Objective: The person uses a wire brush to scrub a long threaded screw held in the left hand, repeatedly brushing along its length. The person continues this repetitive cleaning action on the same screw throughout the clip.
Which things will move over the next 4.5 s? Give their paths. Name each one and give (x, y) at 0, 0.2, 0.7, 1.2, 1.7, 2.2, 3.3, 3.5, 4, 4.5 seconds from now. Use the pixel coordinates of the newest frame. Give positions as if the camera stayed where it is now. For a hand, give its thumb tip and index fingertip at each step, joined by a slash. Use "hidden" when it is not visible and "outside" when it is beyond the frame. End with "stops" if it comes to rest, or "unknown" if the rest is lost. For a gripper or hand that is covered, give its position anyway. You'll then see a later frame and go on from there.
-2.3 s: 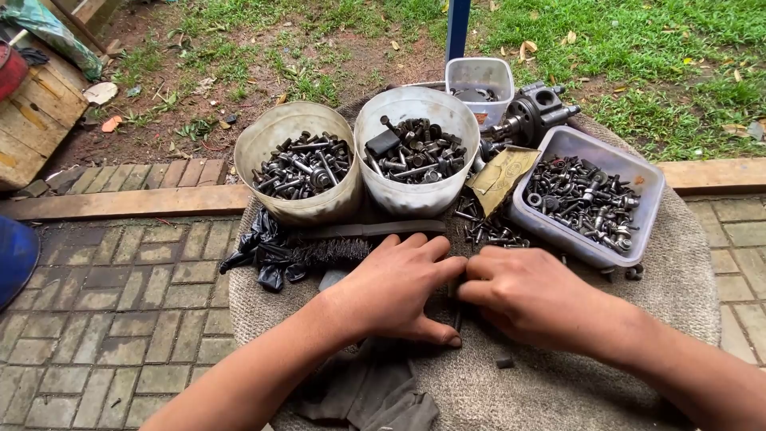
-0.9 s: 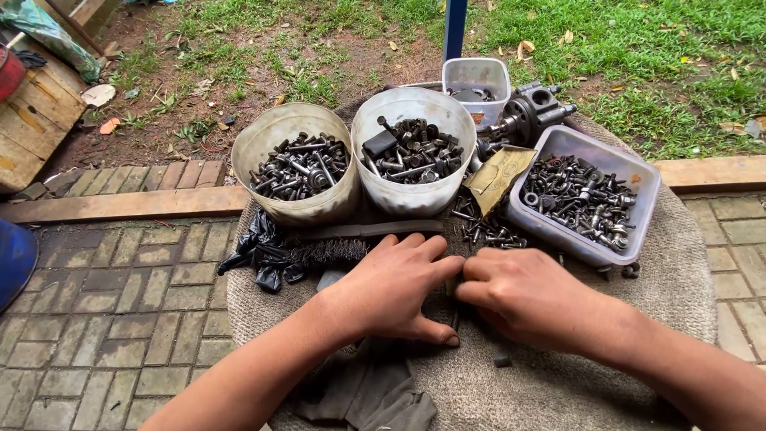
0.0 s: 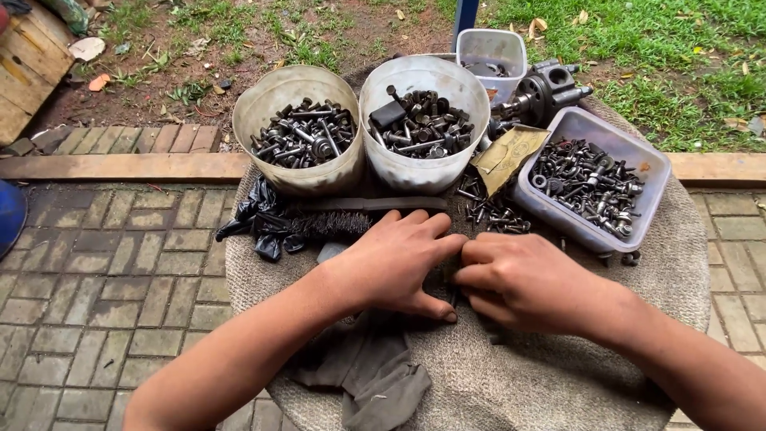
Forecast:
long dark threaded bolt: (454, 284) (456, 282) (457, 281) (455, 280) (454, 279) (454, 279) (450, 279) (451, 277) (450, 278) (456, 267)
small yellowish sandpaper scrap: hidden hidden (454, 263) (454, 261) (447, 277) (453, 260) (453, 255) (442, 275) (447, 257) (459, 251)
left hand: (451, 318)/(451, 252) (450, 319)/(450, 252) (452, 321)/(452, 251) (452, 322)/(451, 251) (448, 318)/(450, 249) (446, 320)/(440, 259) (440, 317)/(445, 257) (438, 315)/(440, 257) (438, 316)/(440, 255) (445, 306)/(448, 237)
right hand: (474, 292)/(473, 292) (475, 284)/(475, 283) (493, 277)/(467, 283) (508, 283)/(464, 270) (494, 294)/(445, 282) (508, 287)/(453, 266) (508, 285)/(455, 261) (501, 301)/(444, 279) (496, 291)/(451, 265) (471, 252)/(459, 246)

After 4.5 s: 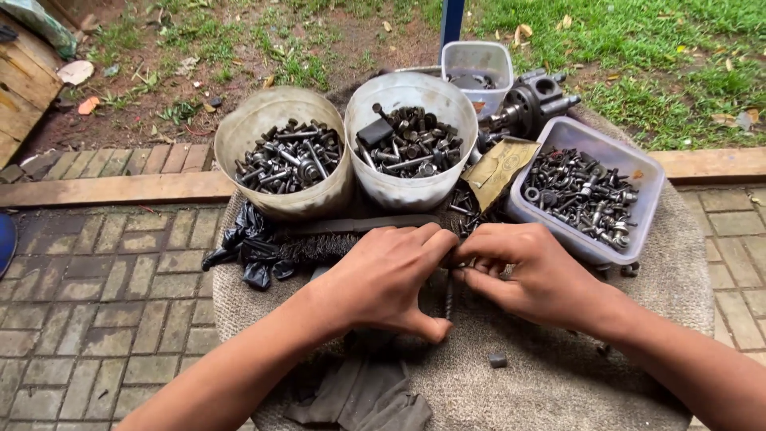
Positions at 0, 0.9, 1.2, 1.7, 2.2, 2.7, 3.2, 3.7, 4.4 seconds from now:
long dark threaded bolt: (450, 287) (460, 289) (460, 294) (460, 286) (461, 288) (462, 288) (464, 288) (462, 268) (448, 270)
small yellowish sandpaper scrap: (452, 271) (458, 269) (459, 278) (452, 283) (457, 269) (459, 266) (454, 290) (459, 245) (450, 255)
left hand: (441, 329)/(440, 256) (461, 333)/(459, 241) (460, 337)/(462, 243) (461, 330)/(460, 240) (457, 335)/(463, 241) (455, 342)/(468, 243) (454, 340)/(470, 240) (470, 316)/(472, 213) (446, 344)/(460, 215)
right hand: (464, 271)/(452, 265) (465, 273)/(493, 239) (467, 282)/(491, 243) (460, 286)/(485, 315) (462, 274)/(471, 318) (464, 270)/(478, 318) (453, 297)/(467, 310) (464, 256)/(482, 295) (446, 256)/(429, 264)

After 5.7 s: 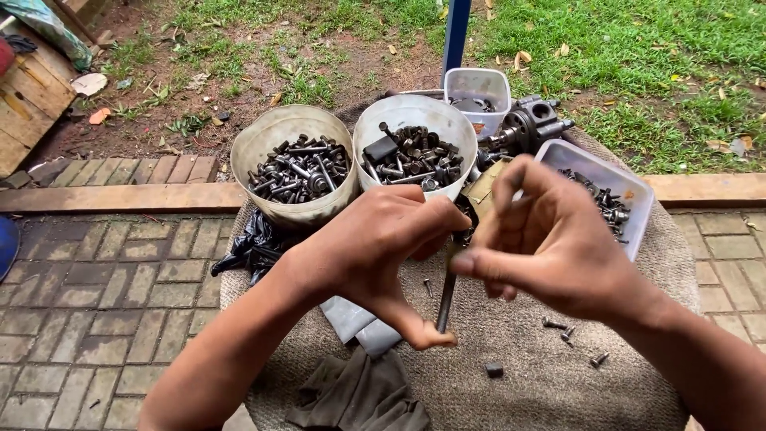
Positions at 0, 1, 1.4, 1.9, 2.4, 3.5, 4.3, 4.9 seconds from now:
long dark threaded bolt: (450, 280) (440, 261) (445, 265) (452, 258) (452, 245) (444, 279) (427, 283) (424, 293)
small yellowish sandpaper scrap: (454, 256) (470, 263) (472, 290) (465, 301) (471, 299) (452, 342) (449, 339) (444, 333)
left hand: (453, 346)/(457, 238) (441, 337)/(449, 207) (446, 340)/(457, 211) (460, 325)/(462, 197) (466, 312)/(458, 184) (434, 332)/(431, 255) (418, 325)/(424, 259) (412, 334)/(428, 265)
right hand: (458, 272)/(495, 218) (483, 280)/(475, 250) (480, 292)/(472, 281) (471, 300)/(481, 287) (461, 295)/(478, 285) (458, 349)/(480, 333) (458, 340)/(455, 335) (445, 326)/(450, 325)

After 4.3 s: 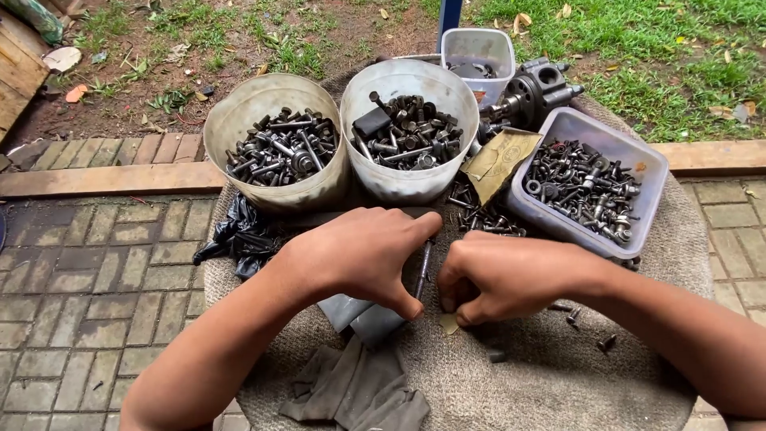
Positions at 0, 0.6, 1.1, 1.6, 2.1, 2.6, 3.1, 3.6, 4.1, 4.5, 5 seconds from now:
small yellowish sandpaper scrap: (449, 323) (444, 318) (464, 309) (462, 315) (443, 316) (473, 266) (454, 259) (457, 314) (450, 319) (474, 295) (444, 314)
left hand: (415, 311)/(420, 239) (409, 318)/(425, 245) (411, 318)/(425, 245) (413, 320)/(425, 247) (408, 318)/(424, 244) (408, 318)/(423, 247) (410, 325)/(419, 253) (409, 324)/(415, 255) (405, 314)/(422, 248) stops
right hand: (458, 325)/(455, 319) (444, 310)/(449, 309) (464, 305)/(473, 301) (459, 316)/(463, 304) (441, 311)/(444, 301) (478, 260)/(475, 258) (479, 270)/(470, 258) (460, 313)/(456, 315) (449, 308)/(449, 299) (474, 287)/(478, 272) (449, 308)/(446, 298)

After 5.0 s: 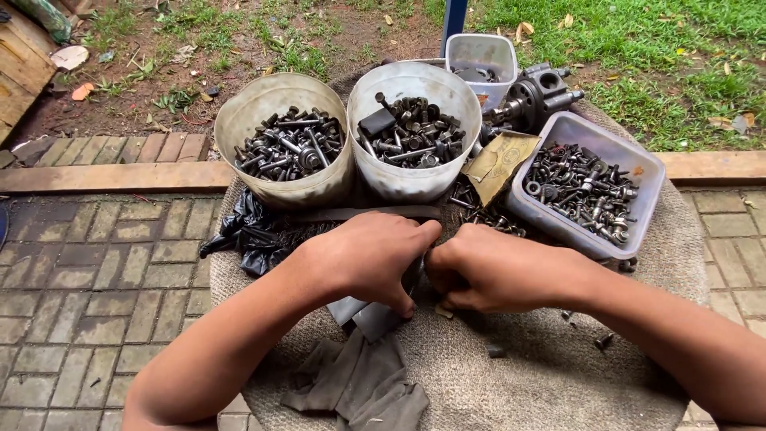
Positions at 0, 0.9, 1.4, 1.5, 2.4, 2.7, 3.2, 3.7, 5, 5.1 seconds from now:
long dark threaded bolt: (418, 271) (420, 267) (421, 267) (421, 267) (477, 204) (479, 225) (479, 267) (482, 269) stops
small yellowish sandpaper scrap: (444, 310) (480, 255) (464, 258) (464, 256) (492, 190) (493, 210) (489, 232) (479, 271) (493, 263) (493, 269)
left hand: (406, 311)/(423, 244) (408, 315)/(419, 250) (409, 314)/(419, 251) (409, 315)/(424, 249) (487, 261)/(482, 147) (486, 282)/(490, 171) (483, 332)/(497, 211) (484, 336)/(498, 218) (467, 345)/(498, 208) (461, 355)/(506, 210)
right hand: (449, 304)/(446, 294) (477, 259)/(481, 250) (468, 262)/(476, 258) (467, 257)/(475, 252) (504, 206)/(498, 176) (494, 220)/(520, 197) (497, 241)/(553, 203) (492, 275)/(535, 235) (496, 268)/(565, 240) (498, 276)/(546, 251)

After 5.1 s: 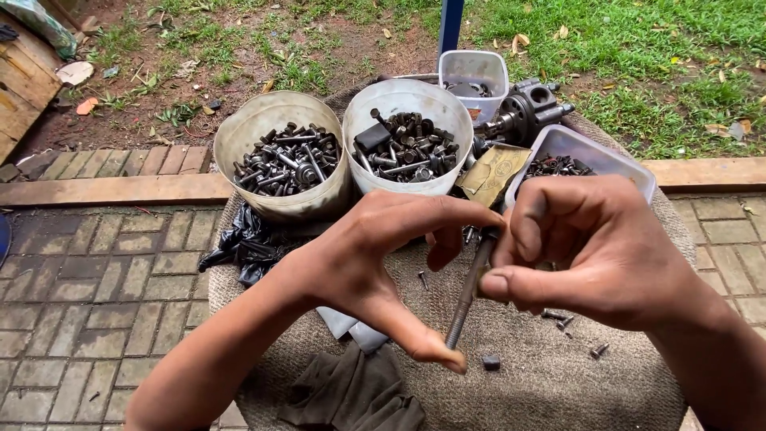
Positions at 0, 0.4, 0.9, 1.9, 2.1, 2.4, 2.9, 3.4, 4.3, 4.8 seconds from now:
long dark threaded bolt: (470, 289) (468, 233) (481, 249) (483, 267) (483, 270) (482, 254) (451, 234) (442, 270) (447, 297) (443, 293)
small yellowish sandpaper scrap: (482, 283) (498, 212) (508, 225) (522, 229) (542, 242) (524, 236) (459, 207) (449, 237) (455, 281) (464, 292)
left hand: (451, 368)/(492, 226) (457, 311)/(483, 157) (462, 336)/(496, 171) (446, 353)/(507, 194) (442, 358)/(505, 202) (448, 340)/(497, 183) (466, 282)/(460, 175) (440, 329)/(454, 217) (435, 361)/(464, 241) (432, 360)/(456, 230)
right hand: (487, 289)/(533, 264) (510, 215)/(508, 201) (513, 239)/(513, 215) (509, 248)/(536, 223) (501, 269)/(524, 245) (496, 258)/(524, 241) (457, 224)/(453, 198) (450, 251)/(449, 250) (447, 297)/(466, 300) (455, 310)/(474, 311)

